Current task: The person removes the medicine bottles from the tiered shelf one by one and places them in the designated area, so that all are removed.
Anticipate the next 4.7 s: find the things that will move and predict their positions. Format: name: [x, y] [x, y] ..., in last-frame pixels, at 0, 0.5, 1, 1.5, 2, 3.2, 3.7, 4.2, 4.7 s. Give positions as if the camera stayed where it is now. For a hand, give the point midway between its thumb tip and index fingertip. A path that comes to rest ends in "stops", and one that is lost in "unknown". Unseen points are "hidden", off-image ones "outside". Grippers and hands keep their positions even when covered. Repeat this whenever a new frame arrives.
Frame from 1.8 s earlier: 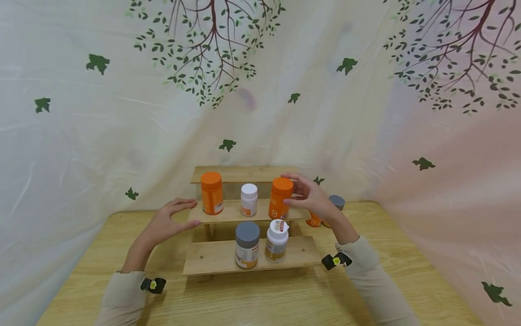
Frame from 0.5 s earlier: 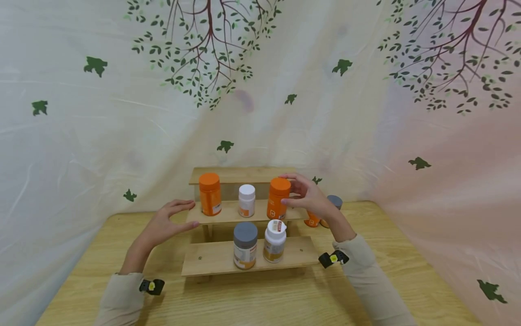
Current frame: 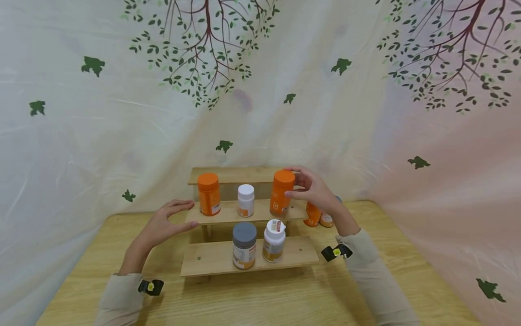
orange medicine bottle with white lettering: [282, 192] [294, 184] [310, 179] [327, 177] [342, 181] [355, 193] [355, 200] [351, 205] [349, 208]
right hand: [285, 182] [298, 175] [313, 171] [330, 171] [345, 174] [357, 185] [357, 192] [354, 198] [351, 200]

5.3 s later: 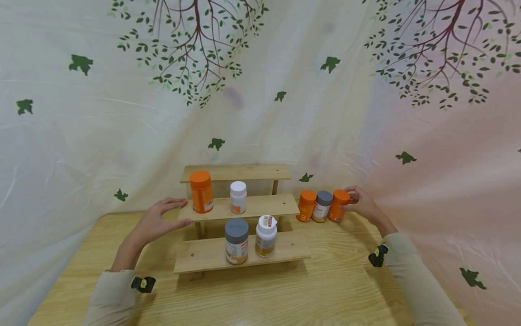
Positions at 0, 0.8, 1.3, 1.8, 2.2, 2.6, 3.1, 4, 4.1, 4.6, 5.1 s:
right hand: [342, 199] [339, 199] [340, 194] [334, 177] [311, 161] [275, 162] [250, 175] [241, 190] stops

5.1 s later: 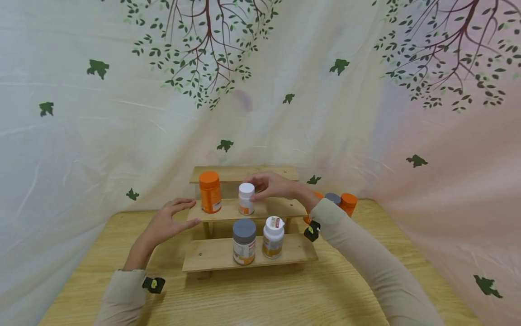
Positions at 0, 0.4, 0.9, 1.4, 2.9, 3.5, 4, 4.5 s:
small white medicine bottle: [247, 199] [246, 200] [250, 195] [262, 187] [329, 178] [348, 182] [359, 184] [366, 189]
right hand: [247, 193] [246, 194] [250, 189] [263, 181] [331, 174] [349, 177] [362, 178] [369, 183]

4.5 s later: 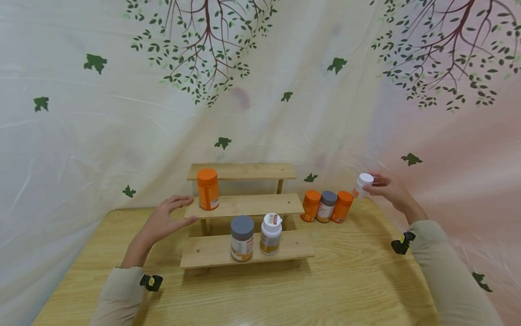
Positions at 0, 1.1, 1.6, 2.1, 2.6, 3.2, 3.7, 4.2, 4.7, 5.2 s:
small white medicine bottle: [362, 187] [358, 202] [355, 207] stops
right hand: [365, 181] [360, 198] [357, 202] [355, 205] [355, 206] [355, 203] [358, 195] [353, 178] [323, 160] [277, 156]

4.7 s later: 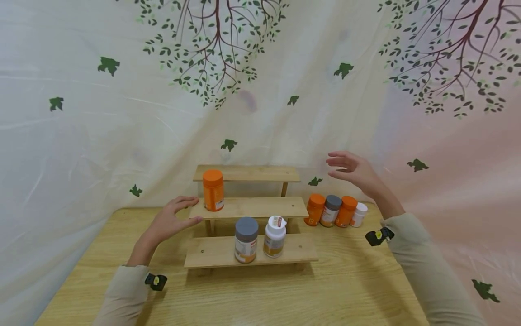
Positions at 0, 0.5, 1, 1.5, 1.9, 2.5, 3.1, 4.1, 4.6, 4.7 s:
orange medicine bottle with barcode label: [213, 191] [213, 191] [213, 191] [213, 191] [213, 191] [213, 191] [213, 191] [218, 189] [223, 179] [228, 176]
right hand: [328, 164] [282, 159] [243, 165] [226, 168] [222, 171] [215, 177] [214, 178] [219, 178] [224, 168] [228, 164]

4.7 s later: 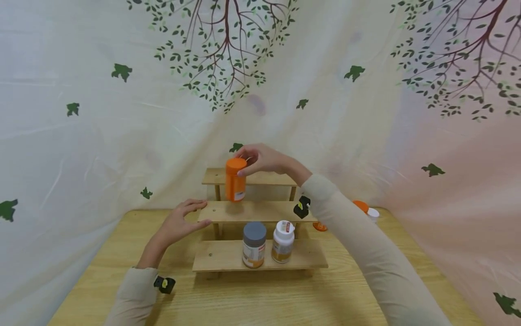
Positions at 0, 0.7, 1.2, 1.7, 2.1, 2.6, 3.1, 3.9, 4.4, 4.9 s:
orange medicine bottle with barcode label: [236, 179] [265, 167] [295, 167] [315, 175] [325, 183] [330, 195] [336, 207] [334, 221] [331, 226] [330, 227]
right hand: [236, 168] [268, 155] [297, 156] [318, 164] [328, 173] [334, 186] [338, 198] [336, 214] [334, 217] [334, 219]

